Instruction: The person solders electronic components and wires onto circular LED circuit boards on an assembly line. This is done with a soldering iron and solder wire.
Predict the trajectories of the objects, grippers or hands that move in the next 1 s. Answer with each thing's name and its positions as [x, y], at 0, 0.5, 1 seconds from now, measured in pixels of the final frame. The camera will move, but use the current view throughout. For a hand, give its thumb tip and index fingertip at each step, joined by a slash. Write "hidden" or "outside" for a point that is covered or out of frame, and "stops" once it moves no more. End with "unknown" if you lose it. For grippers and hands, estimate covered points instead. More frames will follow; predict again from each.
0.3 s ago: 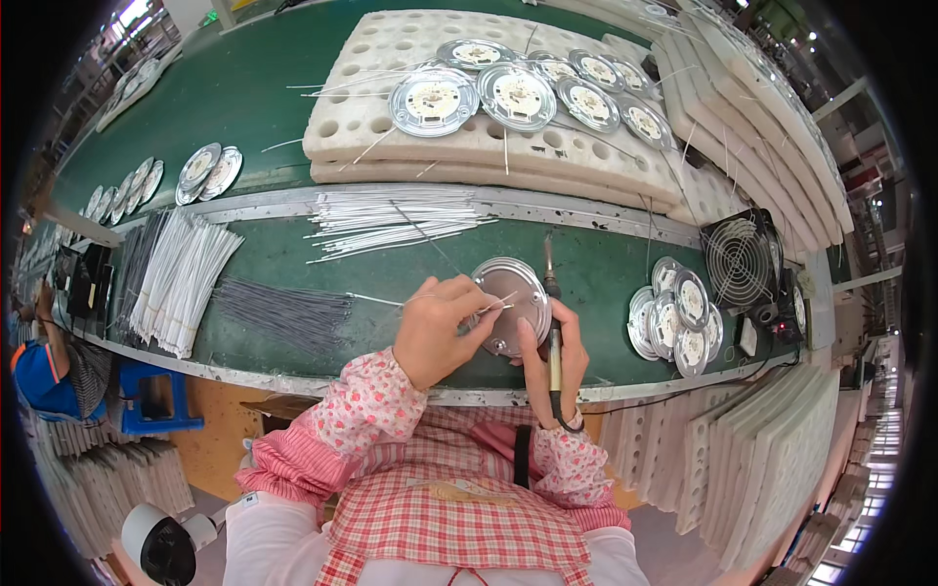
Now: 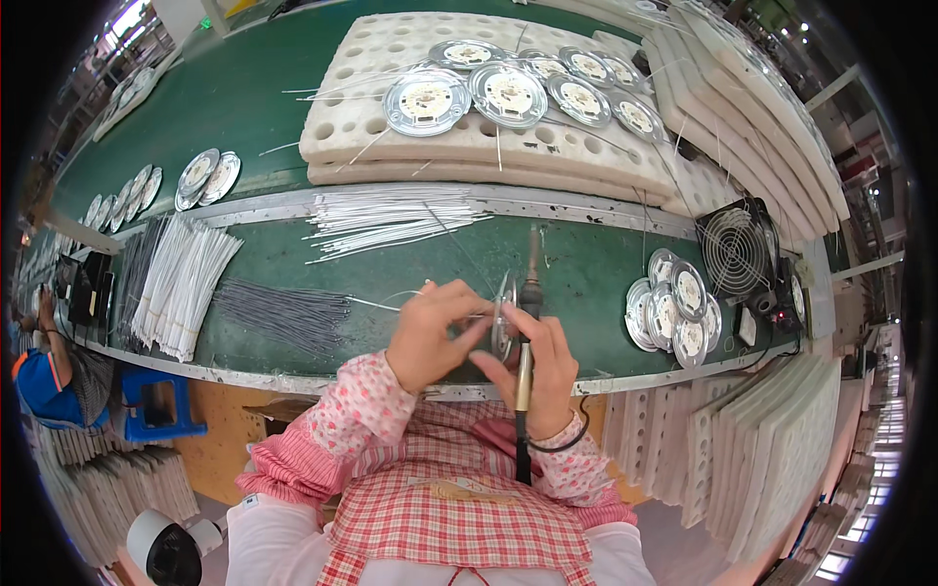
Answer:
round LED circuit board with metal rim: [504, 316] [489, 311] [480, 324]
pair of thin white and gray lead wires: [393, 308] [379, 322] [381, 302]
left hand: [481, 321]/[485, 308] [480, 313]/[472, 310] [459, 311]/[451, 302]
right hand: [485, 351]/[519, 306] [460, 354]/[511, 264] [497, 350]/[527, 305]

